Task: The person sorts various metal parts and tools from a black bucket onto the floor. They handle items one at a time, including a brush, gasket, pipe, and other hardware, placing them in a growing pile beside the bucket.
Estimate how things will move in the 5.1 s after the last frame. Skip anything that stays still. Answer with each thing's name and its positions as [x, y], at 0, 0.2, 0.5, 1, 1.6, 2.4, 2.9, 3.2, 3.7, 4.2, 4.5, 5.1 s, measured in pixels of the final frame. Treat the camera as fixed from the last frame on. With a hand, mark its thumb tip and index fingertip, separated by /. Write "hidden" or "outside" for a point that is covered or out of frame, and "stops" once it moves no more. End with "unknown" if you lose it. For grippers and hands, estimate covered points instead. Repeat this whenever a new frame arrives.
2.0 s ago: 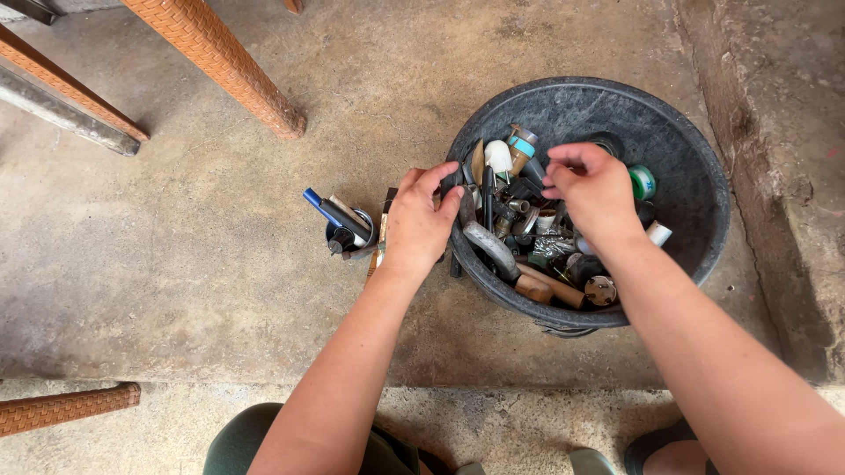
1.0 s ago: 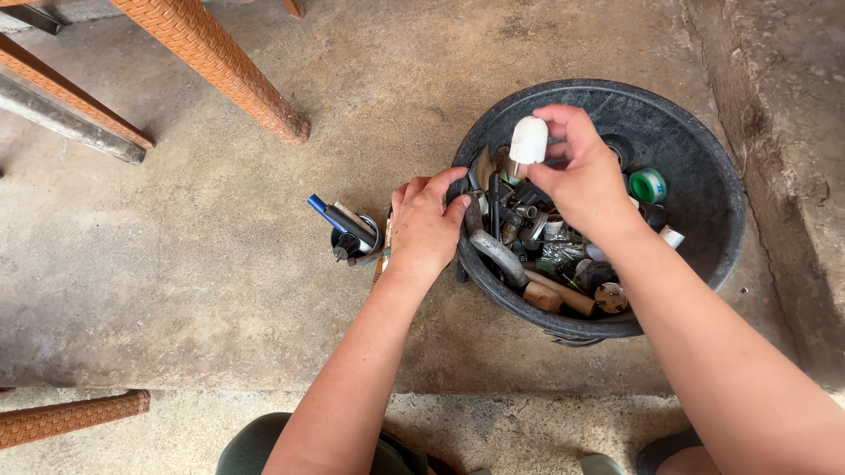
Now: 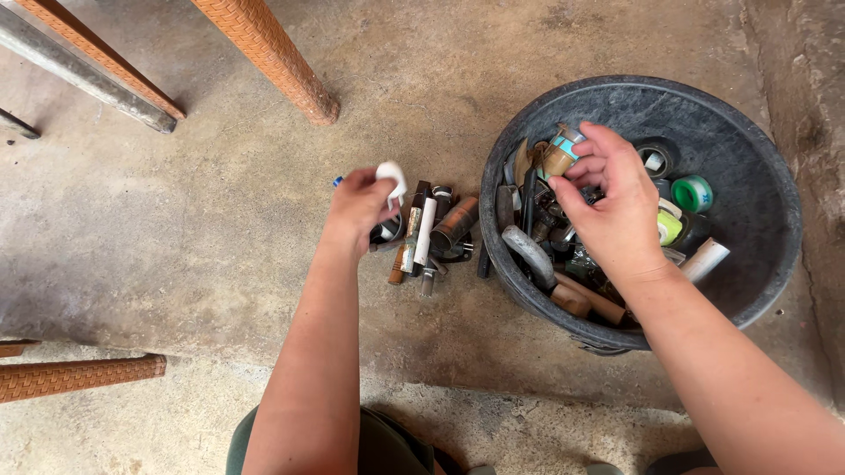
white electrical plug: [391, 179] [390, 215] [395, 225] [404, 223] stops
rusty knife with gray handle: [526, 251] [526, 251] [526, 251] [526, 251] [519, 241] [688, 133] [581, 120] [462, 113] [290, 153] [336, 234] [347, 219] [347, 219]
left hand: [394, 182]/[387, 171] [394, 211]/[389, 208] [397, 227]/[387, 218] [396, 215]/[397, 202] [505, 187]/[515, 171] [494, 181]/[506, 179] [529, 181]/[533, 169] [471, 131]/[468, 133] [307, 196]/[292, 177] [333, 253]/[332, 244] [340, 250]/[331, 238] [442, 168]/[454, 150]
right hand: [551, 180]/[583, 125] [551, 184]/[575, 135] [555, 183]/[576, 141] [579, 169]/[595, 138] [523, 264]/[527, 255] [844, 9]/[798, 35] [717, 132]/[681, 136] [538, 154]/[527, 146] [469, 221]/[474, 177] [472, 219]/[472, 192] [476, 217]/[474, 197] [527, 189]/[533, 170]

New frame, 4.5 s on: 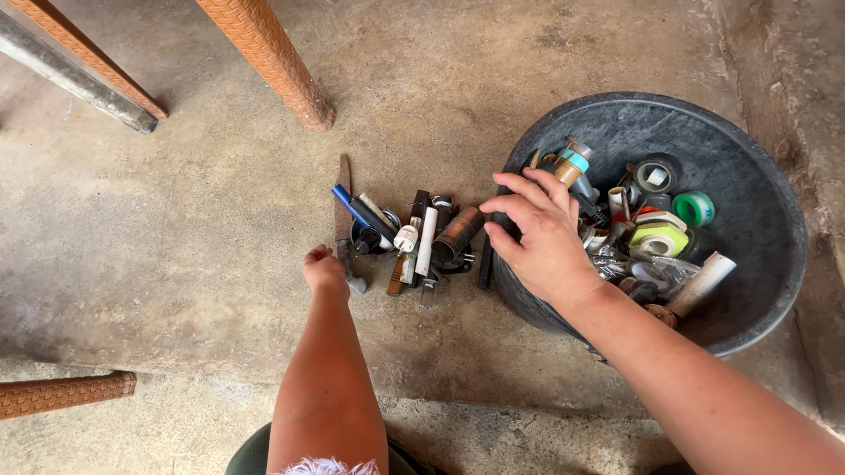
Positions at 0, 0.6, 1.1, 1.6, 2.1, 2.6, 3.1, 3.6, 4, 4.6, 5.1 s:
clear packet with round metal part: [671, 274] [671, 274] [665, 234] [658, 180] [551, 189] [394, 195] [415, 199] [394, 199] stops
clear packet of small silver parts: [609, 265] [609, 265] [609, 265] [609, 265] hidden hidden hidden hidden hidden [598, 215] [584, 215]
left hand: [334, 261]/[325, 248] [452, 180]/[465, 162] [513, 242]/[524, 223] [537, 247]/[550, 221] [514, 189]/[510, 178] [390, 194]/[377, 197] [408, 201]/[397, 203] [427, 177]/[429, 168] [474, 218]/[478, 203] [496, 226]/[504, 212] [520, 226]/[522, 211]
right hand: [490, 231]/[488, 210] [543, 203]/[548, 184] [628, 289]/[636, 261] [658, 166]/[661, 145] [551, 176]/[548, 154] [500, 179]/[503, 143] [501, 180]/[502, 144] [499, 181]/[501, 142] [562, 171]/[574, 142] [598, 222]/[596, 213] [595, 212]/[591, 205]

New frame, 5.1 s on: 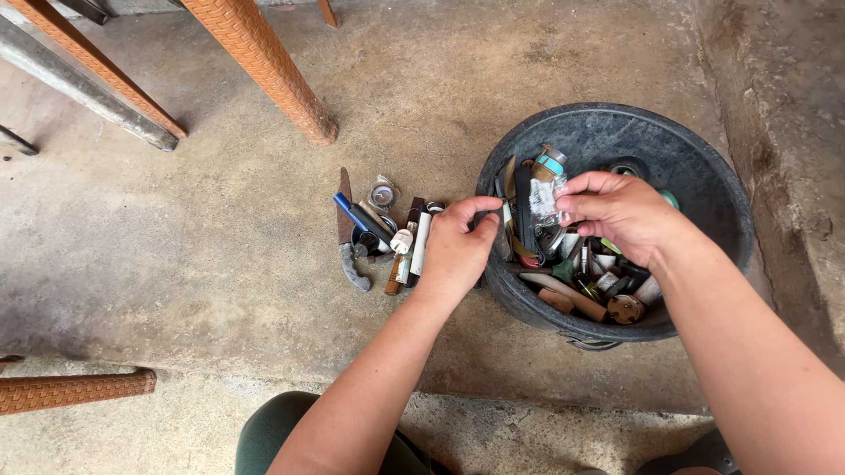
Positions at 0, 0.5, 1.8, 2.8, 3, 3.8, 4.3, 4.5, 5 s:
clear packet of small silver parts: [547, 201] [461, 189] [409, 203] stops
black utility cutter with teal end: [524, 207] [524, 207] [524, 207] [507, 155] [434, 146] [401, 220] hidden hidden hidden
left hand: [494, 214]/[496, 201] [454, 196]/[458, 195] [457, 202]/[457, 194] [501, 218]/[498, 214] [433, 195]/[431, 194] [407, 230]/[410, 236] [424, 215]/[425, 206] [450, 199]/[454, 196] [469, 211]/[478, 212]
right hand: [563, 202]/[560, 197] [505, 203]/[498, 195] [551, 215]/[557, 213] [506, 179]/[500, 182] [500, 194]/[494, 185] [528, 222]/[524, 213] [567, 207]/[563, 200] [569, 218]/[565, 215] [565, 229]/[568, 236]

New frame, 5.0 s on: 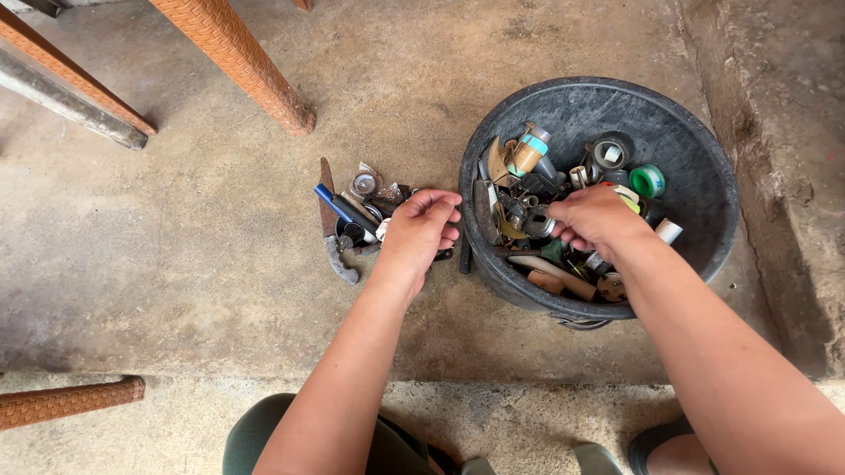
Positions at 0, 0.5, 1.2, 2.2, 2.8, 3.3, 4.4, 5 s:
slotted metal hasp: [539, 223] [579, 156] [485, 165] [525, 173] [513, 177] [474, 149] [371, 222] [372, 222]
left hand: [451, 200]/[460, 202] [468, 194]/[477, 192] [485, 178]/[494, 175] [520, 207]/[501, 161] [495, 180]/[512, 166] [448, 153]/[464, 140] [356, 240]/[350, 223] [460, 177]/[470, 163]
right hand: [550, 213]/[553, 220] [606, 142]/[605, 146] [494, 223]/[501, 212] [534, 182]/[549, 151] [531, 179]/[531, 159] [537, 179]/[531, 169] [542, 182]/[540, 173] [534, 205]/[531, 180]

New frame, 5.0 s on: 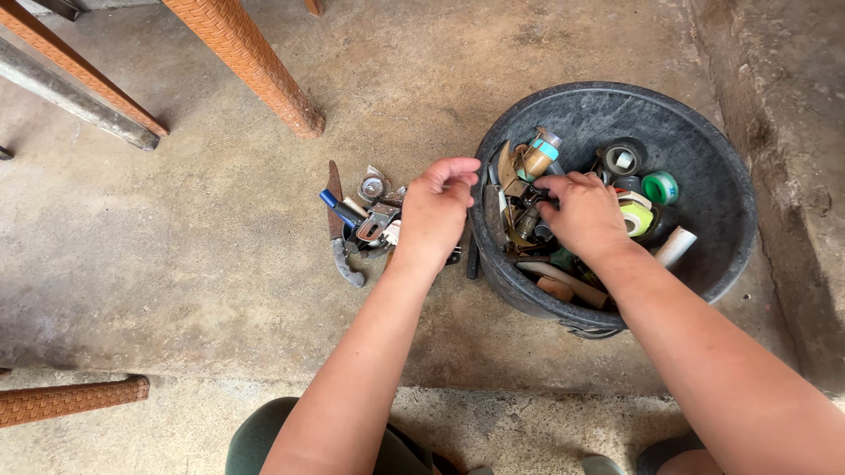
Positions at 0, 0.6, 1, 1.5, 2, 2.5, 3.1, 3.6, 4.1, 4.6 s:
small shiny metal bracket: hidden hidden [527, 208] [521, 175] [377, 177] [363, 234] [364, 226] [365, 217] stops
black plug with cut cord: hidden hidden hidden hidden hidden hidden [550, 188] [550, 190] [579, 152] [570, 86]
left hand: [467, 179]/[478, 165] [496, 195]/[506, 185] [498, 196]/[507, 185] [521, 198]/[506, 161] [369, 171]/[362, 178] [359, 219]/[363, 228] [400, 179]/[407, 173] [452, 185]/[462, 178] [473, 187]/[484, 179] [526, 211]/[532, 178]
right hand: [541, 209]/[538, 184] [537, 196]/[533, 171] [536, 233]/[516, 196] [536, 184]/[519, 161] [529, 184]/[520, 152] [537, 177]/[526, 160] [562, 194]/[552, 175] [553, 209]/[547, 172] [568, 176]/[583, 132] [552, 117]/[569, 58]

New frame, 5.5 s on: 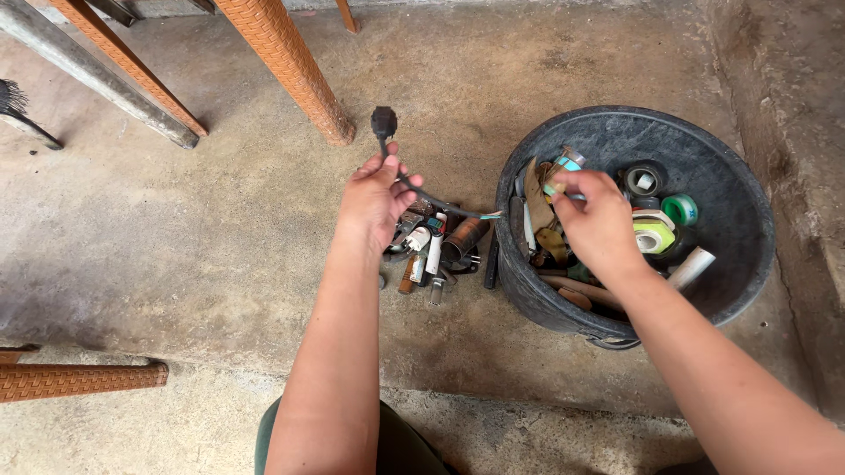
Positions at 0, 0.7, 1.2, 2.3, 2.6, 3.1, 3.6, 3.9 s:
black plug with cut cord: [384, 123] [445, 193] [428, 207] [435, 200] stops
teal pipe fitting with brown tape: [564, 170] [564, 170] [564, 170] [564, 170] [572, 171] [601, 179] [584, 206] [587, 202]
left hand: [392, 158]/[399, 148] [441, 226]/[438, 203] [440, 225]/[445, 212] [495, 212]/[509, 195] [503, 218]/[516, 205] [515, 214]/[524, 196] [550, 211]/[549, 195] [576, 227]/[556, 202]
right hand: [553, 196]/[554, 178] [569, 221]/[565, 209] [573, 215]/[569, 203] [580, 190]/[587, 164] [565, 182]/[582, 163] [582, 188]/[606, 156] [588, 209]/[571, 176] [594, 205]/[576, 171]

